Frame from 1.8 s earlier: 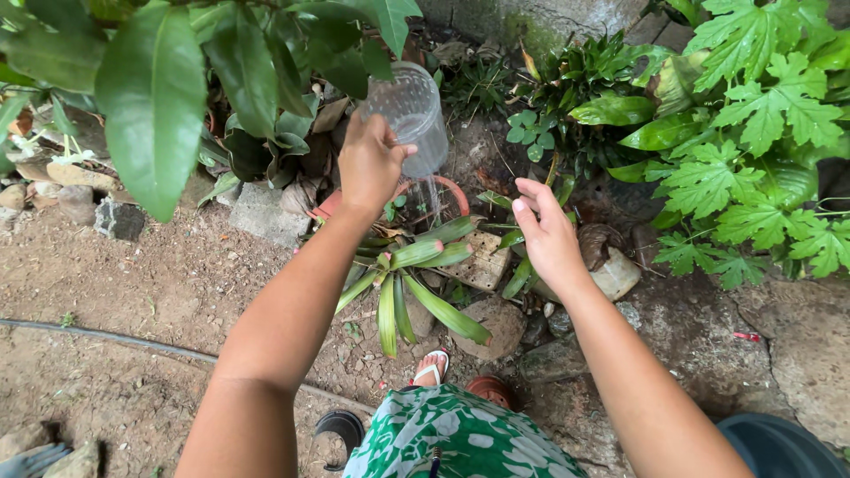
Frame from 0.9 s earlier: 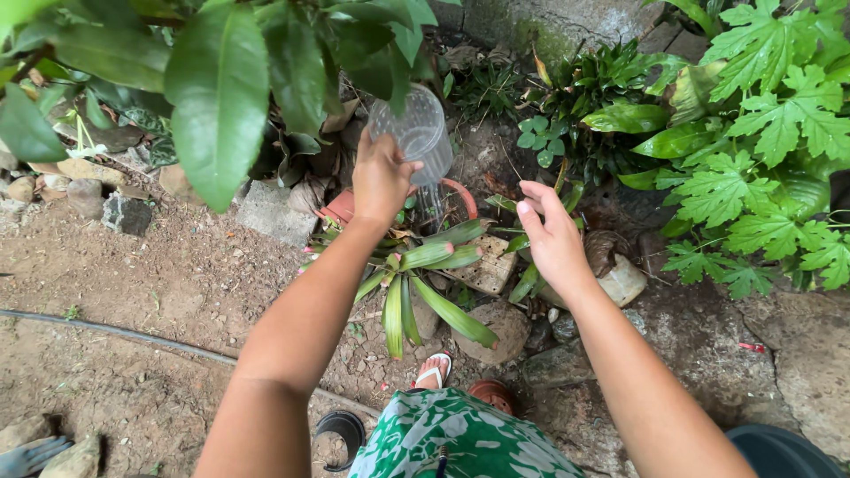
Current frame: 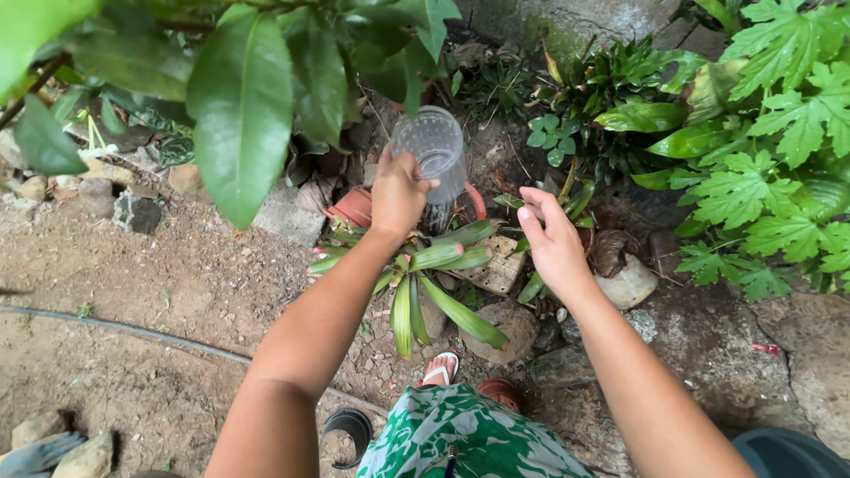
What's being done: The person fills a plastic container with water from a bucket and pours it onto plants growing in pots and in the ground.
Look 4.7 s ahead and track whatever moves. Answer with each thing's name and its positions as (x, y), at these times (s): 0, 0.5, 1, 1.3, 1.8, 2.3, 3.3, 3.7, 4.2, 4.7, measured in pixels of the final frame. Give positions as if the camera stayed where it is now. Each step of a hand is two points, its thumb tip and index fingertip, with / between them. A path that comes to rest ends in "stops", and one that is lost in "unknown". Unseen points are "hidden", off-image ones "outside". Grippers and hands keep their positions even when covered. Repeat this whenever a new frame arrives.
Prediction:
clear plastic container: (432, 154) (423, 125) (412, 153) (436, 146) (421, 124) (431, 166) (428, 163) (436, 146) (416, 140) (457, 146)
left hand: (435, 183)/(412, 177) (432, 153)/(405, 155) (416, 180)/(390, 175) (437, 173)/(411, 169) (424, 151)/(400, 150) (434, 188)/(411, 184) (435, 185)/(412, 183) (441, 177)/(417, 177) (425, 166)/(404, 161) (458, 165)/(436, 155)
right hand: (522, 211)/(524, 191) (539, 210)/(541, 190) (532, 215)/(537, 195) (535, 218)/(541, 199) (536, 216)/(541, 198) (532, 217)/(537, 201) (562, 243)/(564, 224) (567, 259)/(567, 237) (546, 244)/(549, 225) (550, 231)/(551, 217)

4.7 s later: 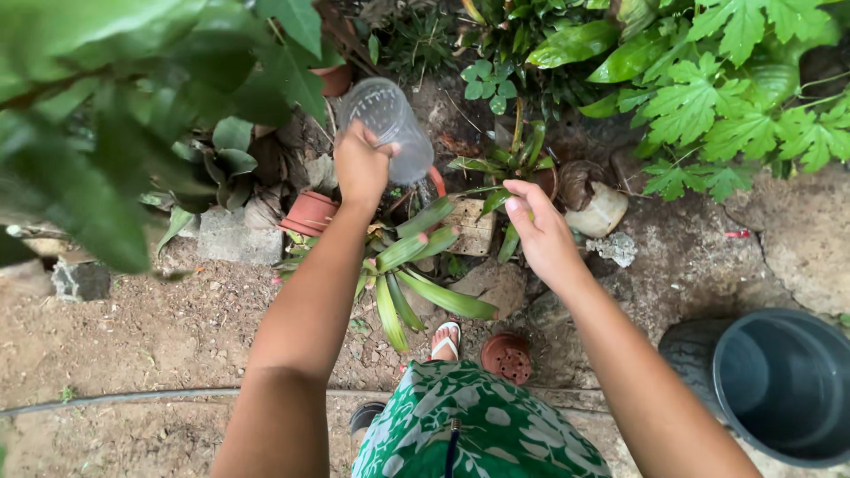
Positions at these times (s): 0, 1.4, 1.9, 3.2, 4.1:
clear plastic container: (389, 130) (395, 120) (370, 153) (536, 78) (718, 219)
left hand: (396, 150)/(369, 147) (404, 143)/(381, 135) (381, 171)/(360, 164) (539, 114)/(525, 111) (701, 255)/(699, 249)
right hand: (510, 202)/(508, 185) (524, 200)/(525, 182) (502, 185)/(503, 166) (654, 206)/(650, 184) (766, 314)/(766, 295)

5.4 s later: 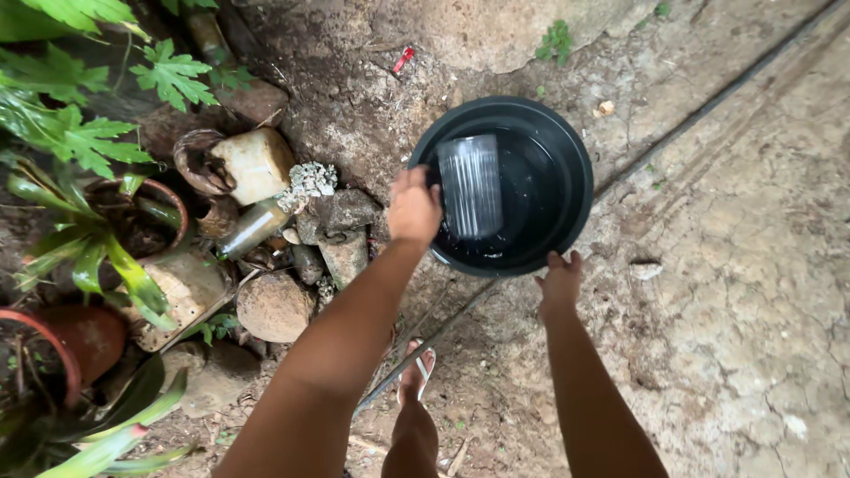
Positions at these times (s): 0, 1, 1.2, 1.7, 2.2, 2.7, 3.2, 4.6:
clear plastic container: (470, 187) (523, 221) (520, 243) (438, 313) (310, 450) outside outside outside
dark round plastic bucket: (501, 187) (521, 232) (513, 245) (447, 303) (337, 435) outside outside outside
left hand: (435, 189)/(423, 172) (434, 252)/(428, 241) (428, 275)/(424, 258) (373, 356)/(368, 344) outside outside outside outside
right hand: (554, 255)/(571, 250) (597, 238)/(605, 232) (594, 245)/(602, 240) (531, 270)/(534, 269) (399, 339)/(407, 333) (308, 477)/(321, 466) outside outside

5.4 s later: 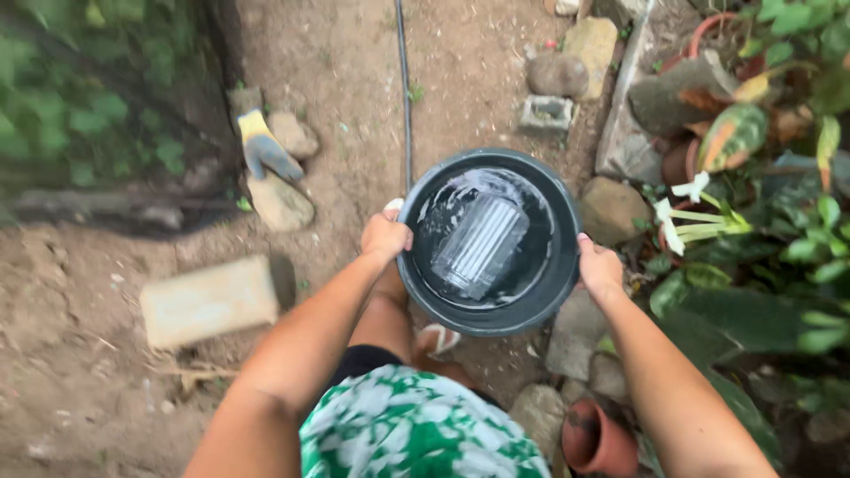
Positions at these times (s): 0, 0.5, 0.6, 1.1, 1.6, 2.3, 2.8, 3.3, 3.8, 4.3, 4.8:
clear plastic container: (479, 244) (440, 94) (428, 69) outside outside outside outside outside outside outside outside
dark round plastic bucket: (489, 242) (454, 99) (443, 77) outside outside outside outside outside outside outside outside
left hand: (408, 242)/(408, 228) (363, 99)/(359, 96) (350, 69)/(346, 71) outside outside outside outside outside outside outside outside
right hand: (583, 235)/(580, 253) (537, 112)/(540, 137) (525, 82)/(527, 108) outside outside outside outside outside outside outside outside

